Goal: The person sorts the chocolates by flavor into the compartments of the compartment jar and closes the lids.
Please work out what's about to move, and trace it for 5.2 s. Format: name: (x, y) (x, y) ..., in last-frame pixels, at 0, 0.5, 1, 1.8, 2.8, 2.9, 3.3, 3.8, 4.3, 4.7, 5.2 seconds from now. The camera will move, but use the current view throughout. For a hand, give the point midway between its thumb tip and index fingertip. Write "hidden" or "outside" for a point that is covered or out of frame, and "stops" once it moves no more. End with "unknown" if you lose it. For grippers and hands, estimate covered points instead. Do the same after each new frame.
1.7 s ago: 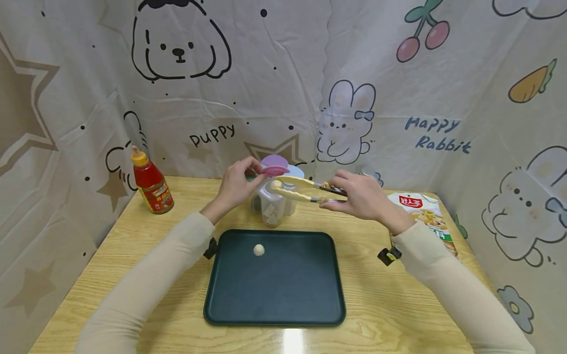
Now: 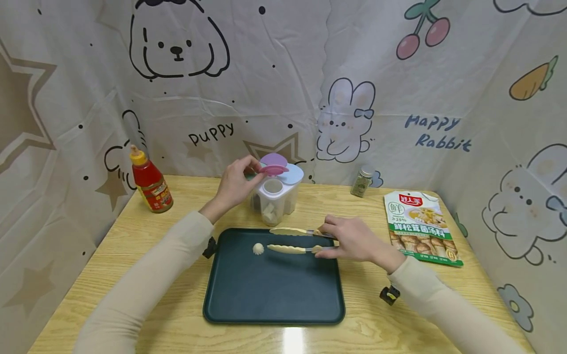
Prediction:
yellow-tipped metal tongs: (313, 241) (304, 245) (297, 246) (311, 243) (323, 198) (321, 194) (314, 189) (331, 195) (349, 204) (353, 212) (349, 211)
white shell-shaped chocolate: (258, 249) (258, 249) (258, 249) (269, 241) (277, 189) (275, 184) (274, 182) hidden hidden hidden hidden
right hand: (317, 244) (307, 248) (302, 248) (317, 247) (330, 205) (328, 200) (322, 195) (336, 200) (354, 209) (354, 214) (350, 212)

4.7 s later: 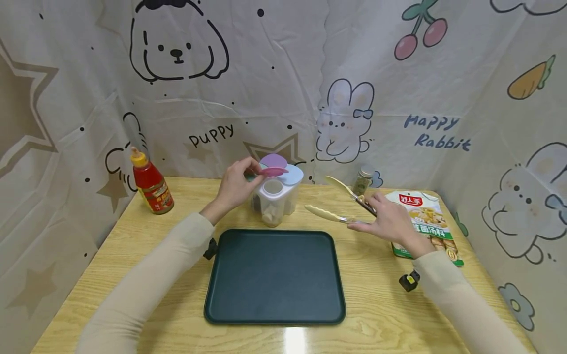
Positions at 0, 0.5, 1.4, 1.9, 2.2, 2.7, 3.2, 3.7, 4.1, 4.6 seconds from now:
yellow-tipped metal tongs: (351, 210) (347, 210) (343, 214) (345, 217) (345, 217) (331, 220) stops
pink flip lid of the compartment jar: (274, 172) (273, 172) (273, 172) (273, 172) (273, 172) (273, 172) (274, 172) (272, 173) (272, 179) (271, 185)
right hand: (354, 214) (350, 212) (347, 216) (347, 220) (349, 210) (325, 189) (289, 176) (278, 174) (279, 183) (277, 193)

